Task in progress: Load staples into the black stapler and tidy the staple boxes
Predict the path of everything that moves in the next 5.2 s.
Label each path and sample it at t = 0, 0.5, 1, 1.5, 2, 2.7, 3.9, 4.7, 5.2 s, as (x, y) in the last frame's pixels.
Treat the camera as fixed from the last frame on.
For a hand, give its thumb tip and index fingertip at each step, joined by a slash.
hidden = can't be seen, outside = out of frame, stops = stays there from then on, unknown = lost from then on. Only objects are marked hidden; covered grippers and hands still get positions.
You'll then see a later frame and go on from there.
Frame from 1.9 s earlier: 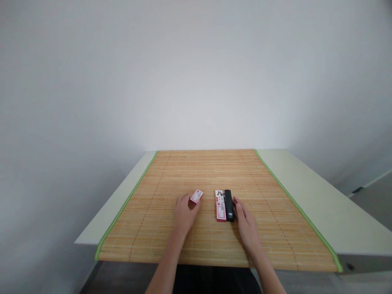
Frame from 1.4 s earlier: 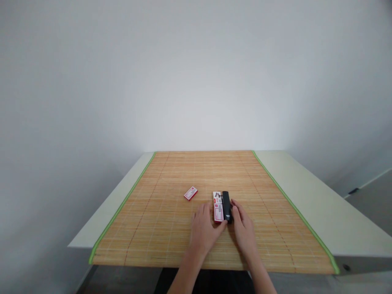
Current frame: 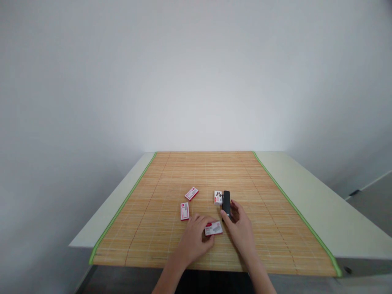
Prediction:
black stapler: (227, 204) (228, 208) (212, 206) (205, 204) (222, 204) stops
larger red and white staple box: (213, 229) (215, 231) (215, 231) (215, 231) (215, 231) (214, 231) (222, 227) (213, 228) (213, 228)
small white box with black and red print: (218, 197) (213, 189) stops
left hand: (213, 236)/(219, 224) (215, 204)/(220, 197) (205, 222)/(208, 210) (208, 223)/(209, 211) (206, 221)/(208, 209) (207, 239)/(207, 228) (208, 234)/(207, 225) (203, 222)/(206, 212) (206, 227)/(205, 214)
right hand: (225, 212)/(231, 201) (229, 213)/(231, 205) (221, 209)/(215, 201) (205, 207)/(203, 203) (249, 205)/(245, 199) (228, 230)/(224, 234) (235, 234)/(229, 222) (210, 207)/(208, 209) (204, 204)/(205, 205)

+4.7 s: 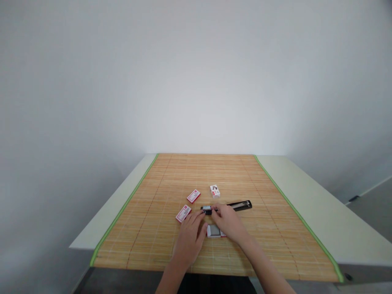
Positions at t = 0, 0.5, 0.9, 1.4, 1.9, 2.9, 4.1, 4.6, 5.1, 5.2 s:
small red and white staple box: (194, 196) (194, 196) (194, 196) (194, 196) (194, 196) (194, 196) (179, 191) (161, 193) stops
larger red and white staple box: (216, 231) (216, 231) (211, 231) (211, 231) (224, 232) (218, 231) (218, 231) (218, 231) (172, 221) (168, 220)
left hand: (205, 226)/(209, 215) (208, 230)/(208, 218) (210, 238)/(212, 227) (209, 238)/(210, 227) (208, 238)/(208, 230) (206, 226)/(209, 214) (177, 202)/(183, 191) (202, 220)/(204, 208) (176, 219)/(175, 211) (174, 216)/(171, 208)
right hand: (213, 210)/(210, 212) (207, 207)/(207, 208) (216, 226)/(214, 228) (217, 229)/(216, 231) (235, 241)/(230, 233) (241, 205)/(237, 197) (228, 215)/(225, 205) stops

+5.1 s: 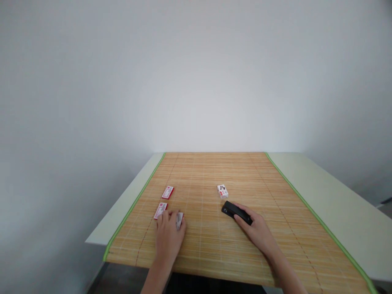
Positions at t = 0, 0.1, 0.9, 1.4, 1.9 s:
black stapler: (236, 213) (237, 213) (237, 213) (207, 212) (183, 200)
small white box with black and red print: (222, 191) (222, 191) (185, 182) (182, 185) (182, 185)
left hand: (183, 218)/(182, 211) (181, 216)/(179, 208) (190, 189)/(195, 186) (163, 199)/(165, 191) (165, 199)/(167, 192)
right hand: (238, 216)/(235, 205) (238, 216)/(234, 205) (239, 216)/(235, 204) (213, 229)/(206, 208) (183, 217)/(179, 200)

